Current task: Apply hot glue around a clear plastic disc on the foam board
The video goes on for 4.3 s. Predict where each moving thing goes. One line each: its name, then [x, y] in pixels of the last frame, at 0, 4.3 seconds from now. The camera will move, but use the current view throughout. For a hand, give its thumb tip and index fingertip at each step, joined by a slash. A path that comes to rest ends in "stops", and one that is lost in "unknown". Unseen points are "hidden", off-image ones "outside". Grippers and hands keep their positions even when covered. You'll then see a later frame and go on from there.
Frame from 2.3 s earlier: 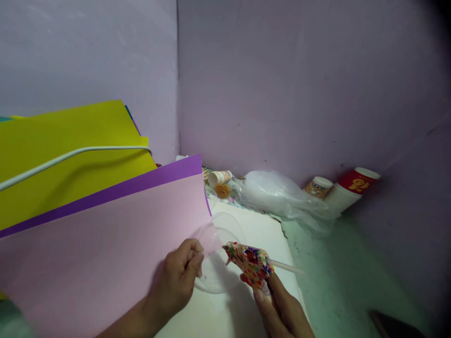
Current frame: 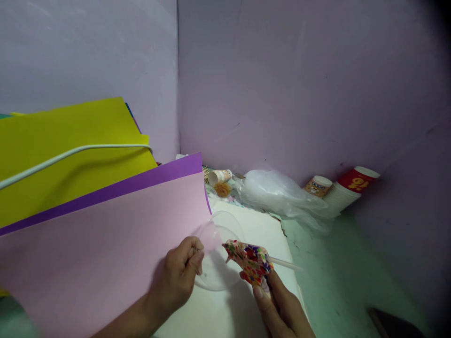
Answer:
colorful patterned hot glue gun: [249, 258] [264, 282]
clear plastic disc: [218, 254] [231, 285]
left hand: [201, 251]/[200, 259] [212, 274]/[226, 272]
right hand: [254, 281]/[244, 258] [271, 305]/[256, 277]

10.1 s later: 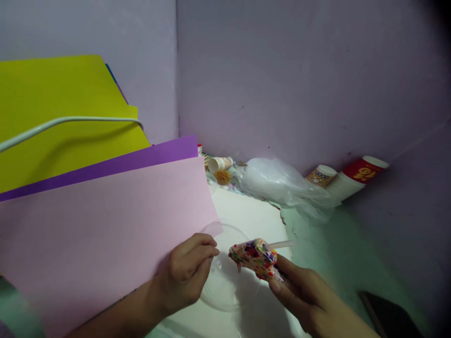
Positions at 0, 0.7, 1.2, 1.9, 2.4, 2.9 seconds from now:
colorful patterned hot glue gun: [255, 255] [253, 255] [252, 255] [279, 230] [285, 219] [279, 213]
clear plastic disc: [227, 267] [226, 266] [236, 268] [261, 296] stops
left hand: [208, 258]/[222, 257] [208, 259]/[223, 258] [210, 262]/[222, 259] [186, 240]/[200, 242] [201, 243]/[211, 245] [198, 243]/[206, 249]
right hand: [263, 271]/[248, 256] [261, 274]/[247, 257] [258, 271]/[247, 260] [286, 241]/[279, 258] [288, 225]/[282, 229] [257, 216]/[261, 196]

